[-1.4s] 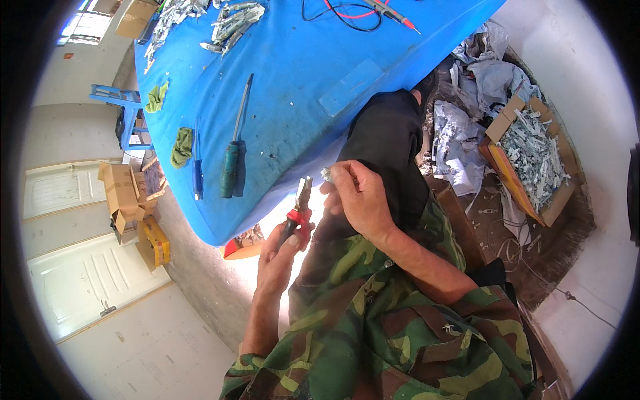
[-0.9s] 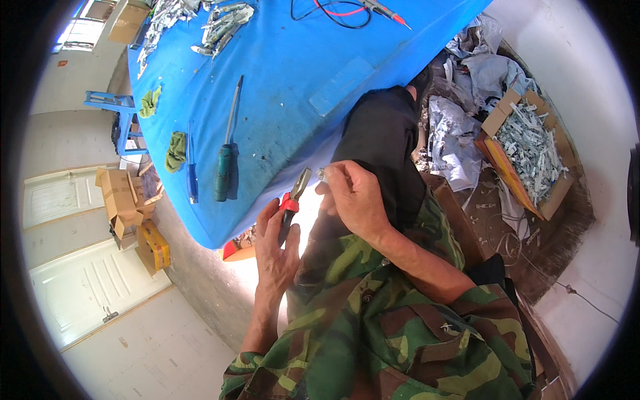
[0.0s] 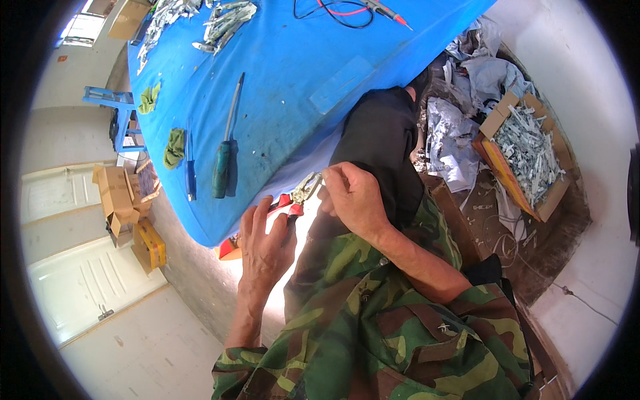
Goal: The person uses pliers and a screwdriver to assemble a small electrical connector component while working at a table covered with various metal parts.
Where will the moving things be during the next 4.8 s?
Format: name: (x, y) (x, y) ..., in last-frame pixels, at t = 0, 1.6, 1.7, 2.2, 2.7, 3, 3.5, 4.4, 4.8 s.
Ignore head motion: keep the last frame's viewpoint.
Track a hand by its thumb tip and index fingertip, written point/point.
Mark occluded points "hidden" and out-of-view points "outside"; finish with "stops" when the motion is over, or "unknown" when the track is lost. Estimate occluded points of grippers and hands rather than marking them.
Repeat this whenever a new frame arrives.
red-handled pliers: (293, 204) (294, 205) (294, 206) (294, 206) (293, 207) (292, 207) (294, 210) (282, 222) (293, 220)
left hand: (288, 228)/(285, 214) (296, 230)/(286, 211) (295, 229)/(286, 213) (288, 230)/(285, 216) (298, 236)/(277, 210) (285, 229)/(272, 196) (287, 228)/(278, 207) (293, 241)/(287, 227) (304, 239)/(300, 226)
right hand: (325, 172)/(324, 184) (325, 169)/(322, 180) (324, 170)/(321, 181) (323, 173)/(323, 185) (323, 173)/(323, 185) (321, 175)/(321, 187) (324, 177)/(328, 186) (326, 182)/(317, 180) (323, 187)/(317, 172)

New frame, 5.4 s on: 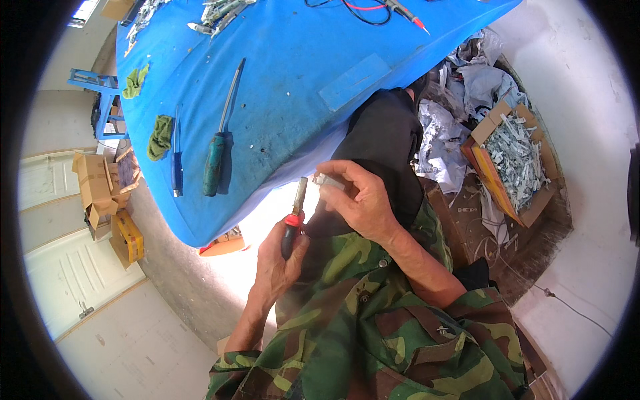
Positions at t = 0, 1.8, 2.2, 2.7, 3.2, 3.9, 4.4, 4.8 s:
red-handled pliers: (295, 218) (304, 220) (302, 221) (285, 215) (180, 174) (188, 166) stops
green-handled screwdriver: (219, 137) (219, 137) (219, 137) (219, 137) (219, 137) (218, 138) (224, 180) (235, 205)
small metal connector: (328, 181) (324, 178) (325, 180) (328, 173) (329, 156) (325, 141) stops
left hand: (303, 239)/(298, 220) (305, 240)/(301, 222) (303, 239)/(299, 220) (292, 236)/(284, 213) (190, 187)/(177, 184) (228, 166)/(207, 153) (225, 210)/(214, 189) (228, 235)/(224, 212)
right hand: (324, 189)/(319, 171) (329, 185)/(321, 170) (328, 185)/(324, 174) (335, 176)/(327, 164) (327, 165)/(329, 150) (319, 149)/(321, 134) (317, 144)/(323, 131) (317, 144)/(325, 134)

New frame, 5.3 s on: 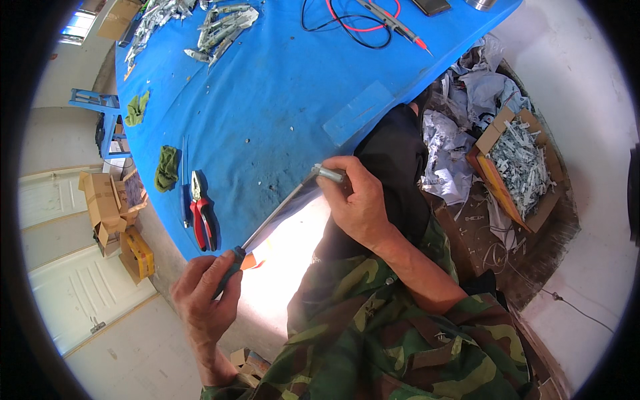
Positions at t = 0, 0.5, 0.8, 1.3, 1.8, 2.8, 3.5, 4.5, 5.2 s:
green-handled screwdriver: (240, 251) (236, 241) (235, 243) (240, 242) (247, 237) (257, 232) (247, 242) (244, 250) (232, 253)
left hand: (231, 274)/(228, 254) (226, 266)/(227, 244) (224, 272)/(224, 246) (226, 268)/(229, 247) (230, 265)/(234, 242) (227, 267)/(236, 238) (228, 273)/(230, 247) (232, 278)/(227, 254) (224, 278)/(216, 253)
right hand: (320, 181)/(327, 168) (321, 177)/(325, 163) (320, 181)/(323, 168) (320, 177)/(324, 165) (321, 171)/(326, 163) (318, 176)/(330, 167) (321, 176)/(330, 167) (326, 173)/(331, 168) (331, 171)/(332, 171)

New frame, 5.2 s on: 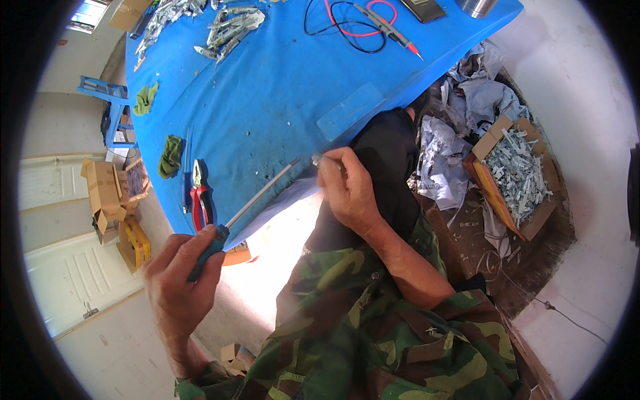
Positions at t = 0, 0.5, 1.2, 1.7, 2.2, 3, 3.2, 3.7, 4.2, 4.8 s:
green-handled screwdriver: (224, 230) (229, 171) stops
small metal connector: (320, 161) (324, 161) (318, 187) (318, 190) (319, 193) (322, 191) (321, 191) (317, 194) (320, 193) (314, 200)
left hand: (215, 256)/(210, 231) (231, 189)/(219, 175) (312, 194)/(313, 183) (308, 192)/(308, 186) (309, 195)/(314, 189) (308, 193)/(314, 195) (305, 193)/(314, 196) (303, 199)/(302, 196) (297, 196)/(298, 194) (299, 201)/(304, 191)
right hand: (323, 164)/(324, 165) (334, 158)/(326, 166) (330, 178)/(321, 188) (331, 181)/(323, 191) (330, 183)/(325, 193) (335, 178)/(328, 187) (334, 179)/(326, 187) (326, 190)/(318, 189) (321, 202)/(315, 187) (314, 215)/(303, 197)

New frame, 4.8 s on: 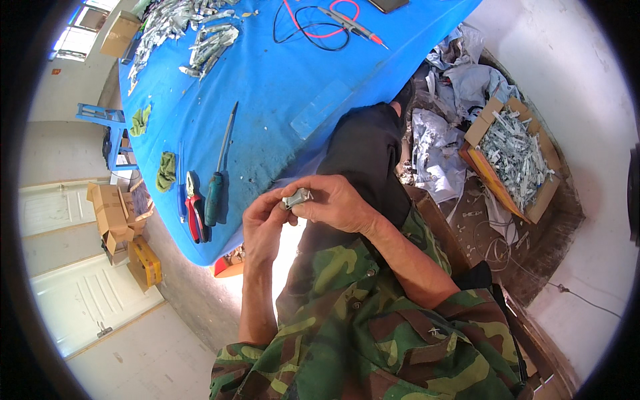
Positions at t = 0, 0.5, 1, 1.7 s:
left hand: (284, 201)/(289, 191) (276, 199)/(283, 193) (242, 192)/(242, 184) (402, 145)/(393, 104)
right hand: (296, 212)/(284, 196) (295, 214)/(284, 204) (286, 206)/(282, 193) (286, 196)/(287, 183)

